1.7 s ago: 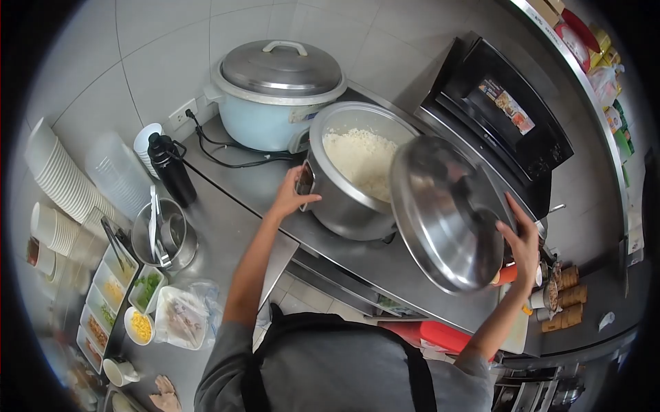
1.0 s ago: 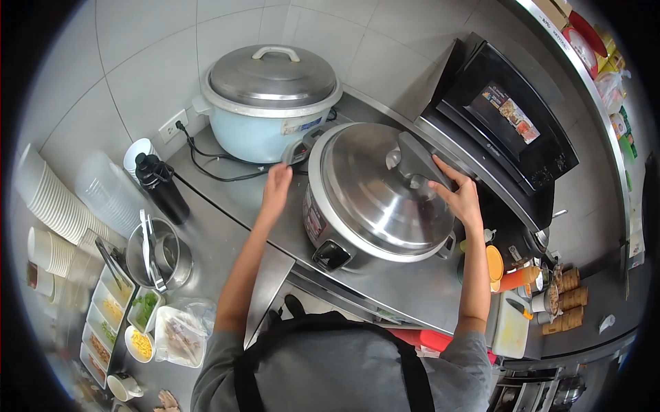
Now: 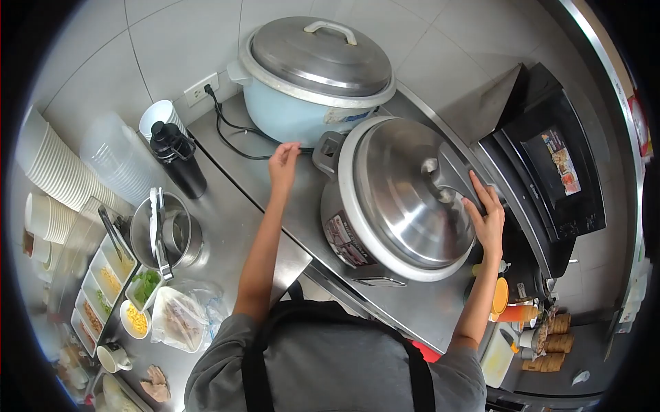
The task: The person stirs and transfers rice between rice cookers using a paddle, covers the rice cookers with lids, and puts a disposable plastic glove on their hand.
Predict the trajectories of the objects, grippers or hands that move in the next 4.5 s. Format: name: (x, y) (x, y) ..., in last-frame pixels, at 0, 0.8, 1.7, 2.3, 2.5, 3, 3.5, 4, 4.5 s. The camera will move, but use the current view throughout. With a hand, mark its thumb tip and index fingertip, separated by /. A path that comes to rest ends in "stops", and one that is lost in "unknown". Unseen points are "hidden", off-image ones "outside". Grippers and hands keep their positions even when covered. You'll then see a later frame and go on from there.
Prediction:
stainless steel lid with dark handle: (415, 194) (442, 191) (435, 193) (433, 192) (431, 194) (425, 195) (405, 185) hidden hidden
left hand: (295, 147)/(298, 144) (324, 178)/(326, 178) (294, 153)/(288, 149) (247, 137)/(246, 136) (245, 133)/(243, 132) (252, 133)/(251, 133) (267, 145)/(265, 146) unknown
right hand: (465, 202)/(475, 173) (470, 184)/(474, 159) (472, 185)/(477, 159) (471, 186)/(477, 158) (471, 186)/(477, 159) stops

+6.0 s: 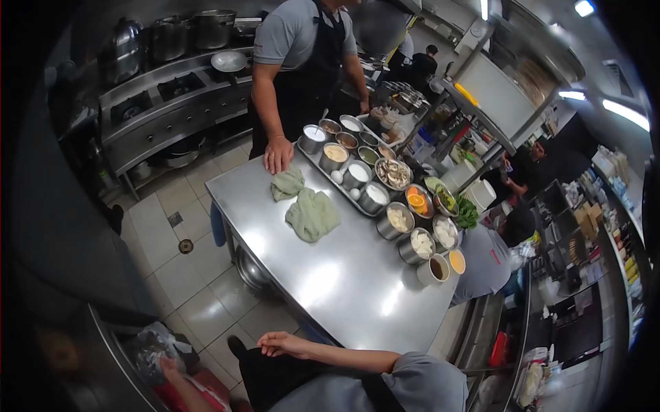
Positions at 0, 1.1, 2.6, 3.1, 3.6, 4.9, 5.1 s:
left hand: (155, 357)/(154, 353) (285, 348)/(286, 348) (477, 411)/(477, 410) outside (528, 409)/(533, 410) (552, 317)/(550, 319) (550, 312)/(550, 317)
right hand: (265, 341)/(260, 346) (337, 406)/(335, 406) (545, 403)/(545, 403) outside outside/(540, 411) (552, 317)/(553, 311) (549, 314)/(549, 307)

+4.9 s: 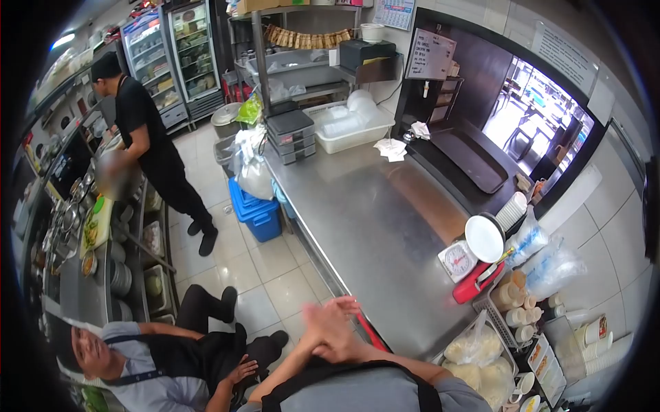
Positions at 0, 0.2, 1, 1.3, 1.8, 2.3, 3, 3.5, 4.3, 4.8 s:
white kitchen scale with round plate: (470, 250) (470, 250) (470, 250) (470, 250) (450, 232) (448, 222) stops
left hand: (340, 307)/(353, 293) (336, 264)/(358, 260) (421, 238)/(435, 246) (458, 263)/(458, 248) (442, 250)/(437, 226) (407, 218)/(405, 214) (195, 240)/(201, 251) (184, 204)/(183, 206) (198, 124)/(200, 126) (276, 49)/(279, 46)
right hand: (323, 339)/(313, 312) (318, 311)/(305, 283) (483, 328)/(510, 340) (476, 306)/(486, 300) (442, 260)/(461, 254) (394, 291)/(394, 284) (243, 228)/(240, 228) (251, 118)/(260, 111) (253, 86)/(266, 80) (261, 81)/(273, 83)

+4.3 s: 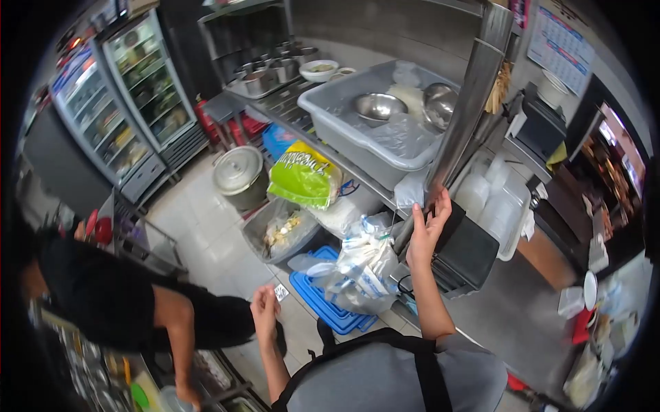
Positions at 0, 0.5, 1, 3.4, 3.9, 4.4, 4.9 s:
clear disposable plastic glove: (406, 74) (406, 74) (406, 74) hidden (451, 405) (477, 409) outside
left hand: (271, 291)/(275, 290) (386, 76)/(391, 71) (386, 91)/(390, 84) unknown
right hand: (417, 205)/(444, 189) (418, 181)/(439, 183) (414, 186)/(436, 185) unknown

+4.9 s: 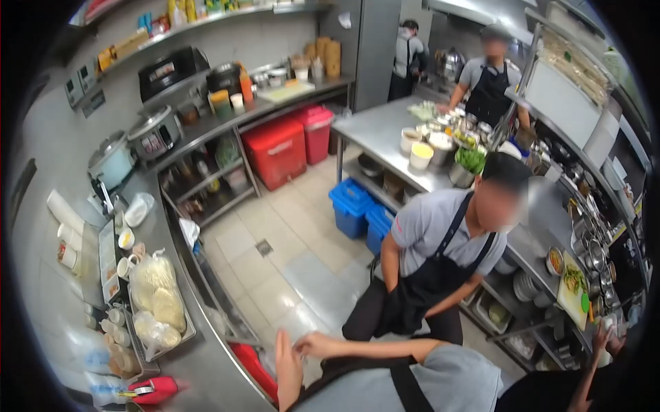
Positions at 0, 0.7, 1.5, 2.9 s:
clear disposable plastic glove: (321, 320) (303, 207) (229, 168) (168, 220)
left hand: (296, 354)/(288, 332) (289, 222)/(292, 211) (225, 171)/(220, 170) (196, 222)/(193, 226)
right hand: (301, 352)/(293, 350) (314, 184)/(293, 181) (233, 135)/(213, 136) (142, 205)/(146, 207)

